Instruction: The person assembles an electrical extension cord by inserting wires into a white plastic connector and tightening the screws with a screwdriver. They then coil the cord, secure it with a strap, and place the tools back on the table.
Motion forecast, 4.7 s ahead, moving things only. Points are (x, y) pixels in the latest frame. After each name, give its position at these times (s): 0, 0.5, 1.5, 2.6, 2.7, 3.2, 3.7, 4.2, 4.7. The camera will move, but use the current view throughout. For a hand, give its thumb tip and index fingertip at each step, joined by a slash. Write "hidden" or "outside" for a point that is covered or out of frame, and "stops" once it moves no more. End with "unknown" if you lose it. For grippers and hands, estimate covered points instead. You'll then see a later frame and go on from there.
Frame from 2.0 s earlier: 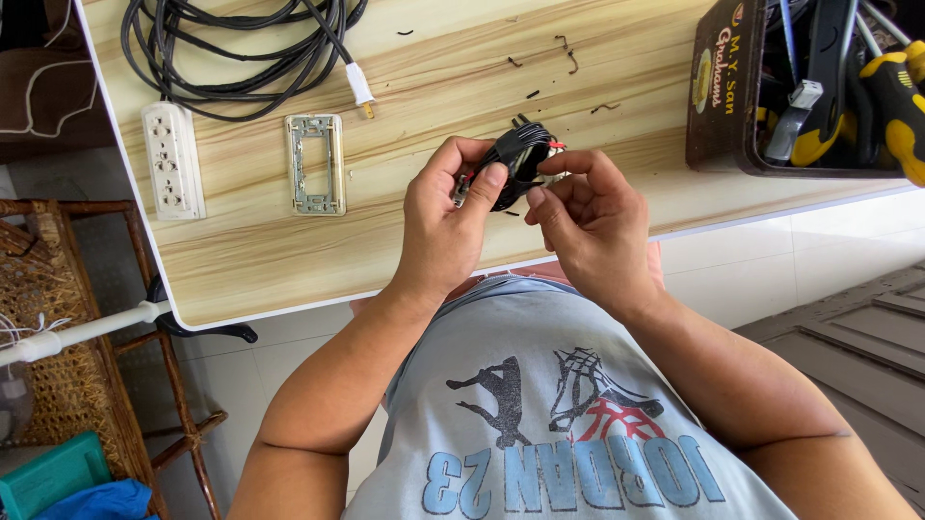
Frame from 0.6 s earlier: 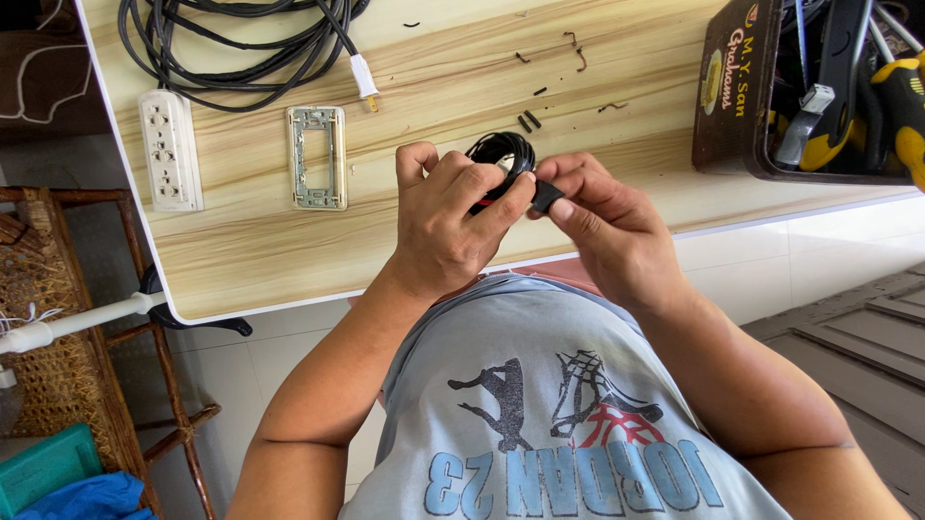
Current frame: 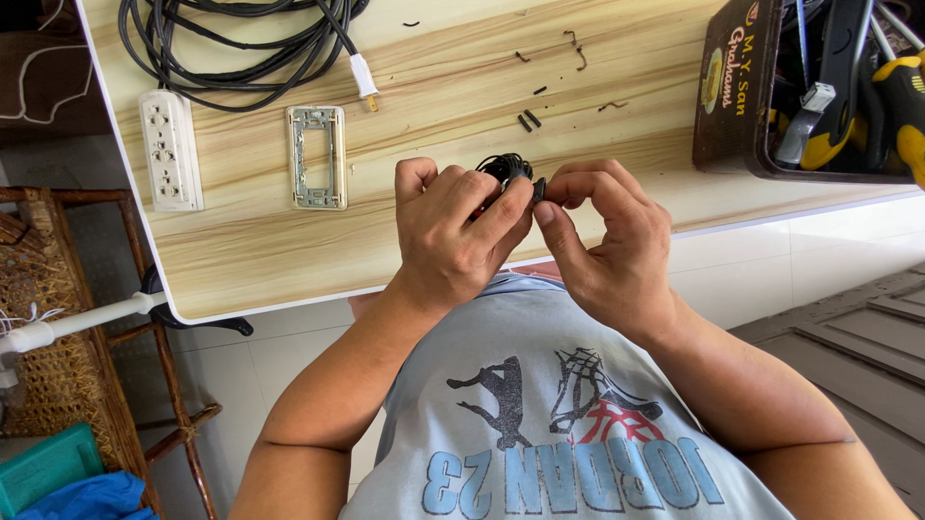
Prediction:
small strapped coil of black wire: (504, 175) (495, 170) (533, 204) (504, 167) (503, 167) (516, 164) (503, 153) (534, 184) (509, 190)
left hand: (536, 198)/(531, 181) (516, 192)/(526, 186) (546, 239)/(528, 214) (501, 147)/(491, 138) (502, 149)/(493, 139) (513, 175)/(509, 160) (518, 192)/(525, 178) (522, 201)/(527, 177) (523, 203)/(499, 144)
right hand: (540, 204)/(554, 195) (579, 182)/(578, 184) (558, 183)/(588, 161) (535, 189)/(535, 162) (530, 186)/(532, 160) (551, 181)/(543, 180) (557, 174)/(537, 181) (569, 192)/(574, 158) (536, 197)/(539, 174)

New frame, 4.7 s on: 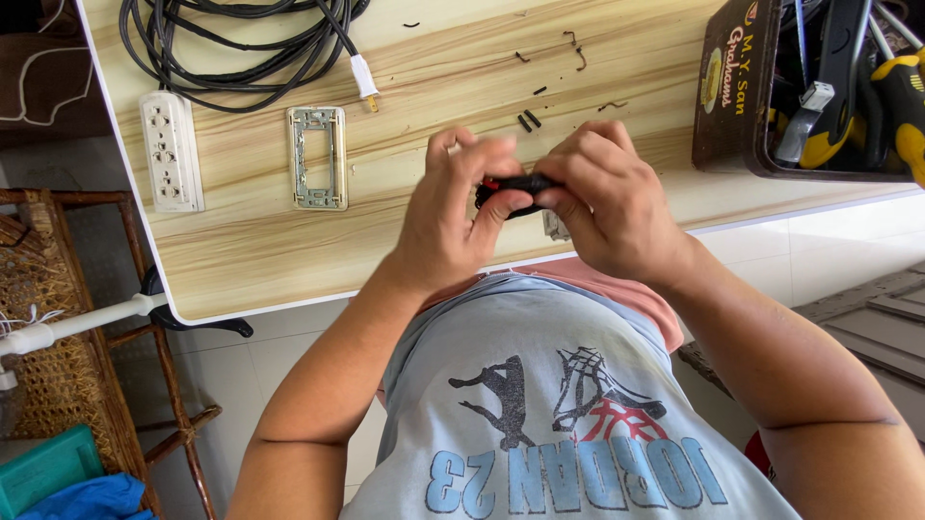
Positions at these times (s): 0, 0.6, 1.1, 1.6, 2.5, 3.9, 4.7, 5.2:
small strapped coil of black wire: (517, 188) (807, 104) hidden hidden hidden hidden hidden hidden
rectangular metal outlet frame: (317, 157) (317, 157) (317, 157) (317, 157) (317, 157) (394, 191) outside (850, 43)
large black extension cord with white power strip: (231, 52) (231, 52) (231, 52) (231, 52) (231, 52) (216, 94) (325, 1) (338, 3)
left hand: (531, 200)/(509, 141) (464, 166)/(461, 158) (456, 172)/(447, 191) (465, 256)/(455, 247) (340, 171)/(310, 151) (360, 87)/(333, 67) (384, 81)/(354, 67) (383, 83)/(352, 70)
right hand: (543, 195)/(547, 172) outside outside (725, 138)/(726, 111) (519, 131)/(524, 105) (399, 221)/(379, 207) outside (903, 29)/(902, 5)

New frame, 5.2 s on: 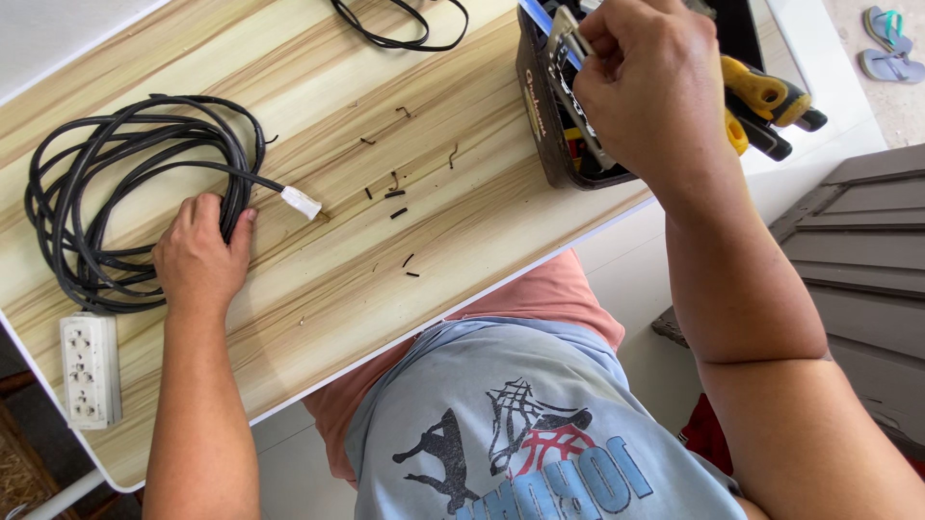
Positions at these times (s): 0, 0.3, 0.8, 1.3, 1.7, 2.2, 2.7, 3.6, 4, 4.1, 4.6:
rectangular metal outlet frame: (575, 79) (550, 64) (495, 150) hidden hidden hidden hidden hidden hidden hidden hidden
large black extension cord with white power strip: (142, 199) (148, 201) (209, 227) (219, 248) (230, 257) (169, 271) (166, 279) (396, 176) (631, 92) (630, 103) (657, 62)
left hand: (252, 212)/(220, 212) (255, 212)/(224, 211) (320, 249)/(293, 242) (185, 286)/(113, 292) (200, 326)/(127, 312) (62, 369)/(103, 336) (99, 330)/(142, 282) (258, 146)/(279, 112) (559, 23)/outside (568, 42)/outside (479, 199)/(445, 136)
right hand: (606, 57)/(594, 43) (567, 80)/(567, 63) (348, 245)/(323, 226) (278, 213)/(257, 118) (281, 197)/(283, 178) (203, 232)/(192, 200) (230, 276)/(236, 252) (435, 148)/(468, 75) (712, 21)/outside (692, 45)/outside (727, 44)/(733, 58)

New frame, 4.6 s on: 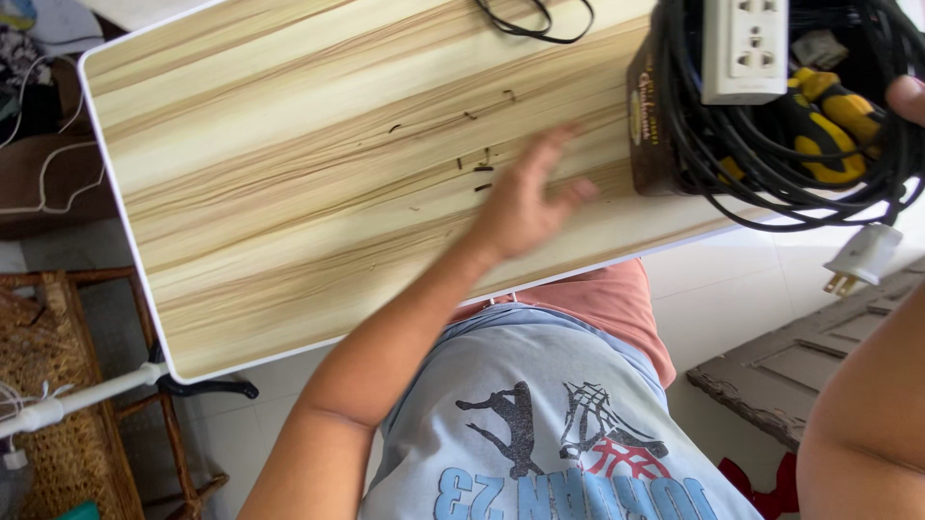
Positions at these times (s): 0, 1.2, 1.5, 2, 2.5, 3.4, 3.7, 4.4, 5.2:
thin black extension cord with white plug: (535, 19) outside outside (516, 54) (663, 98) (839, 67) (833, 58) stops
left hand: (596, 187)/(578, 122) outside (520, 0)/outside (487, 106)/(495, 38) (682, 138)/(679, 85) (445, 189)/(440, 178) (317, 245)/(316, 248) (408, 245)/(389, 219) (423, 207)/(395, 182)
right hand: (858, 101)/(855, 117) (692, 348)/(661, 311) (635, 292)/(622, 259) (538, 138)/outside (625, 236)/(741, 55) (804, 105)/(828, 91) (699, 185)/(699, 172) (562, 154)/(581, 108) (516, 226)/(499, 204)

